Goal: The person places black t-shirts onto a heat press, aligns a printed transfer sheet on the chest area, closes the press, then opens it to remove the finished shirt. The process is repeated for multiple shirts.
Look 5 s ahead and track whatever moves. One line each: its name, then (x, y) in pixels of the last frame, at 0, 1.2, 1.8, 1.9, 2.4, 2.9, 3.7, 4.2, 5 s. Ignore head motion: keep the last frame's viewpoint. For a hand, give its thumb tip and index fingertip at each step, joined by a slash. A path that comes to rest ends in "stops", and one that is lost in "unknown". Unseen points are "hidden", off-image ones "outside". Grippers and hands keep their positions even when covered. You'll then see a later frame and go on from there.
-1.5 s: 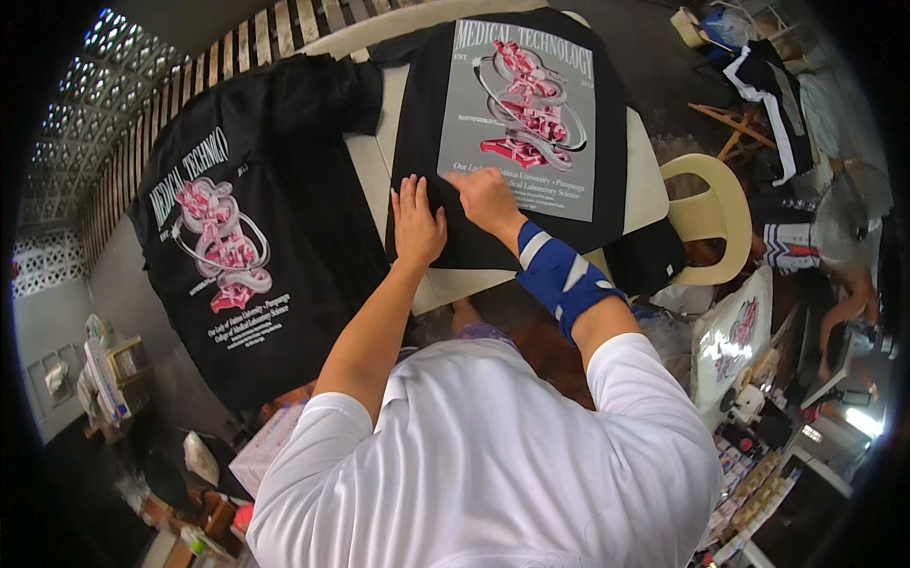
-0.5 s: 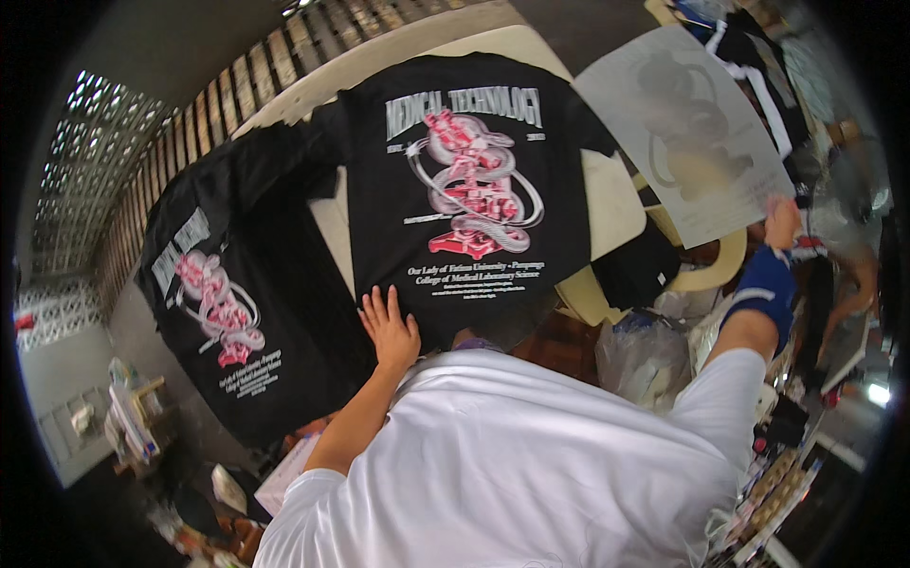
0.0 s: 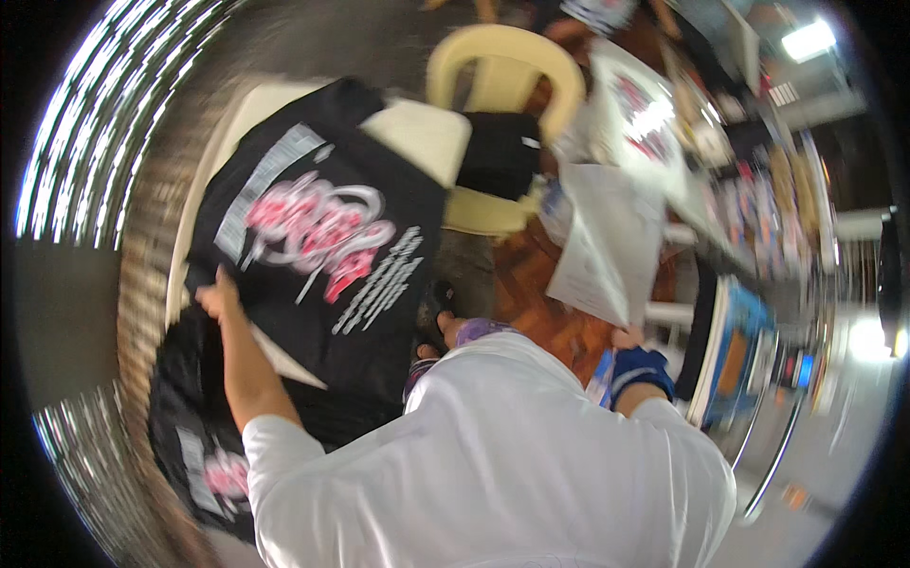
black t-shirt with printed back: (324, 241) (331, 237) (322, 232) (323, 247) (337, 253) (509, 279) (603, 467) (625, 496) (657, 456)
translucent backing film: (609, 244) (579, 253) (629, 234) (632, 229) (613, 237) stops
left hand: (214, 267)/(199, 285) (351, 241)/(344, 239) (351, 247)/(342, 244) (348, 253)/(338, 249) (363, 245)/(352, 235) (615, 294)/(619, 282) (643, 437)/(658, 441) (705, 452)/(708, 454) (744, 417)/(743, 411)
right hand: (612, 328)/(614, 324) (578, 323)/(578, 320) (637, 246)/(631, 243) (624, 250)/(623, 252) (613, 256)/(613, 265) (598, 252)/(586, 252) (615, 533)/(629, 528) outside (690, 516)/(685, 515)

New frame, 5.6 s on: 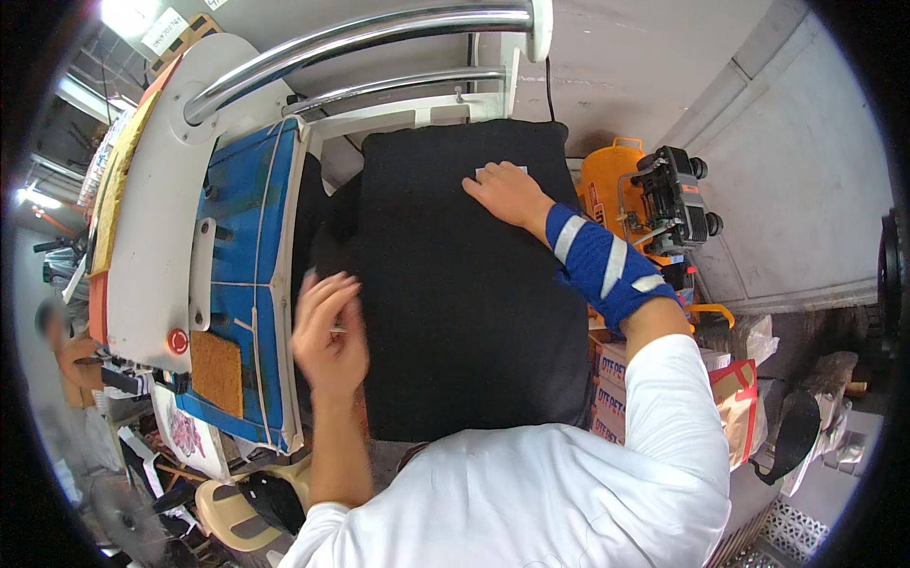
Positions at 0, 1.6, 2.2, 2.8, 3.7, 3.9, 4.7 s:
black t-shirt with printed back: (469, 284) (505, 197) stops
black t-shirt with small chest logo: (309, 206) (309, 206) (309, 206) (332, 279) (425, 480) (429, 493) (310, 394)
blue and white heat press head: (220, 263) (383, 250) (490, 232) (414, 284) (462, 255) stops
left hand: (345, 297)/(349, 285) (261, 417)/(266, 415) (245, 382)/(257, 378) (206, 252)/(232, 248) (290, 423)/(290, 435) (297, 470)/(307, 462) (191, 404)/(189, 401)
right hand: (481, 193)/(474, 185) (307, 379)/(364, 363) (560, 353)/(641, 336) (325, 388)/(325, 394) unknown

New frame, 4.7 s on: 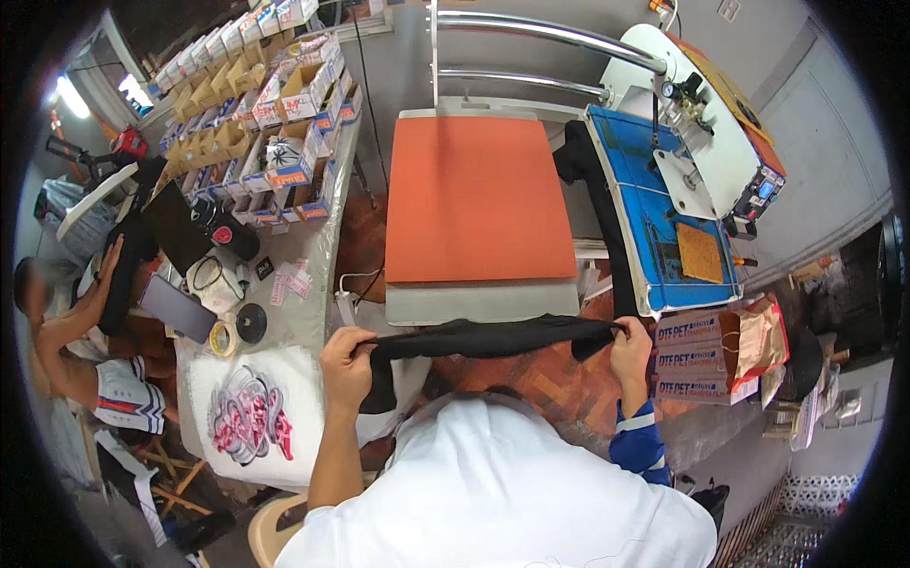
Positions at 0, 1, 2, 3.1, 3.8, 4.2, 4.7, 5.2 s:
black t-shirt with small chest logo: (491, 338) (476, 173) (476, 199) (475, 195) (476, 219) (476, 223) (468, 230) (482, 230)
left hand: (367, 338)/(369, 331) (343, 85)/(333, 88) (459, 131)/(457, 116) (462, 125)/(456, 114) (362, 273)/(369, 278) (350, 282)/(357, 281) (357, 288)/(361, 282) (349, 288)/(355, 282)
right hand: (614, 330)/(613, 321) (617, 89)/(619, 89) (479, 134)/(487, 117) (474, 129)/(485, 114) (583, 260)/(574, 267) (592, 271)/(584, 276) (600, 278)/(595, 279) (599, 274)/(593, 277)

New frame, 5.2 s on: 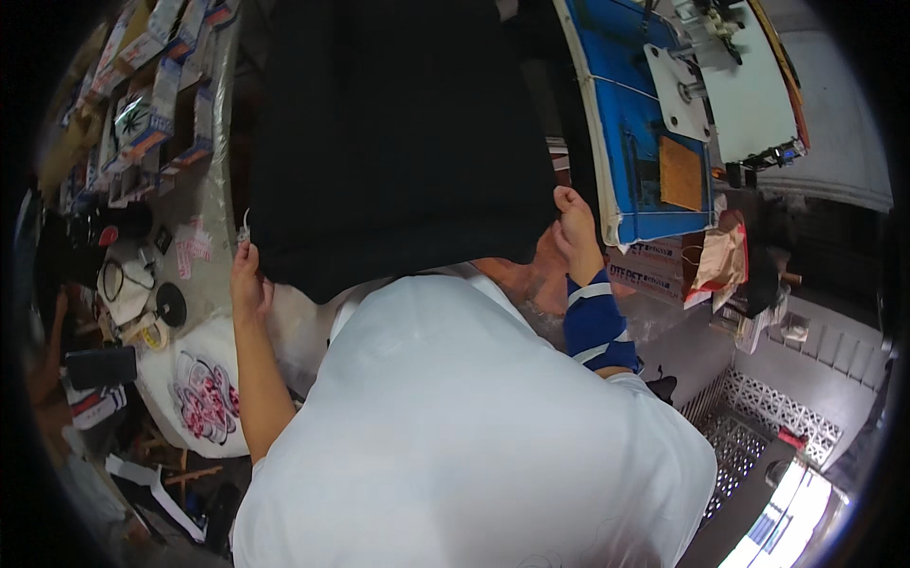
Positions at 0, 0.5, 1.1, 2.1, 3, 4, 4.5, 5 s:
black t-shirt with small chest logo: (405, 142) (400, 130) (390, 121) (397, 115) stops
printed transfer sheet: (203, 398) (203, 398) (203, 398) (203, 398) (207, 399) (208, 219) (390, 93) (389, 95)
left hand: (255, 242)/(261, 230) (272, 209)/(281, 219) (273, 44)/(289, 48) (258, 46)/(258, 31) (220, 322)/(217, 344) (333, 267)/(321, 254) (334, 185)/(322, 147) (336, 190)/(327, 157)
right hand: (559, 187)/(551, 188) (524, 165)/(522, 170) (492, 10)/(483, 16) (519, 17)/(517, 22) (371, 151)/(369, 143) (307, 184)/(301, 178) (480, 87)/(483, 83) (477, 157)/(488, 125)

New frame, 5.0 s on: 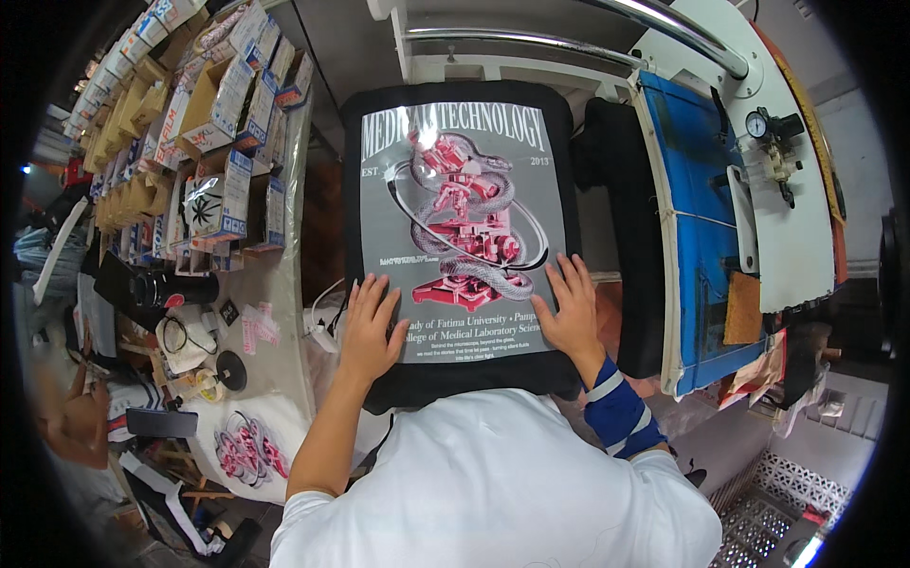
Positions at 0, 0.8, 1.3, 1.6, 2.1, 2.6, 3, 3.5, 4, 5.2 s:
left hand: (404, 323)/(398, 292) (464, 127)/(459, 105) (421, 120)/(417, 103) (330, 181)/(332, 181) (324, 147)/(323, 143) (318, 168)/(309, 164) (383, 292)/(378, 265) (388, 292)/(381, 264) (339, 145)/(345, 144) (333, 142)/(331, 129)
right hand: (536, 300)/(549, 268) (532, 306)/(544, 273) (539, 302)/(549, 273) (567, 215)/(574, 206) (586, 127)/(575, 130) (590, 125)/(588, 126) (539, 261)/(551, 233) (539, 262)/(552, 234) (581, 149)/(581, 149) (576, 129)/(579, 128)

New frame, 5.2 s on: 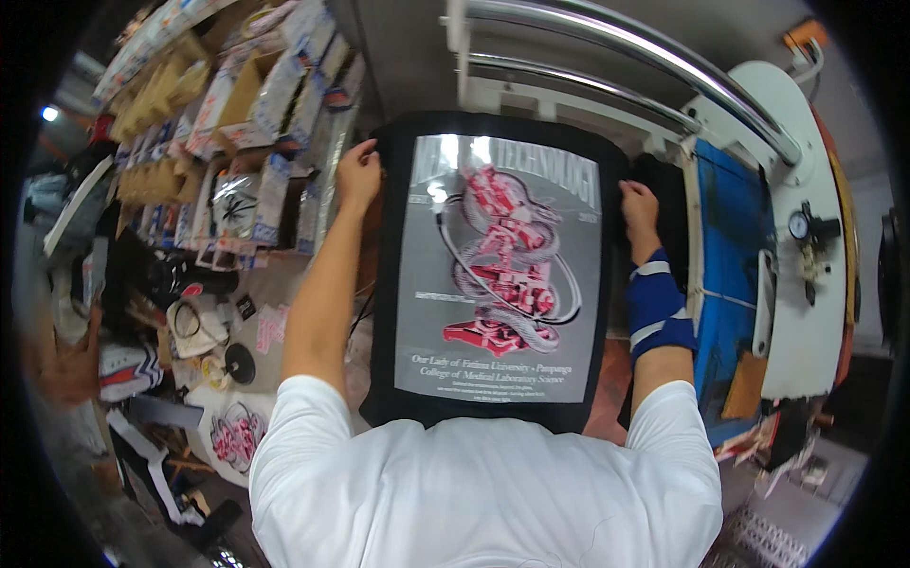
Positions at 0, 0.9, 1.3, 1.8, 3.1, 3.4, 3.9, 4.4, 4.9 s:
left hand: (372, 158)/(371, 144) (508, 178)/(508, 160) (505, 176)/(506, 156) (506, 176)/(507, 156) (366, 151)/(359, 141) (364, 158)/(362, 137) (366, 160)/(361, 136) (407, 351)/(406, 333) (409, 348)/(404, 331)
right hand: (617, 179)/(620, 177) (576, 222)/(588, 206) (575, 222)/(587, 205) (576, 222)/(588, 204) (622, 174)/(618, 174) (621, 169)/(619, 169) (622, 172)/(622, 170) (564, 360)/(580, 340) (566, 355)/(580, 338)

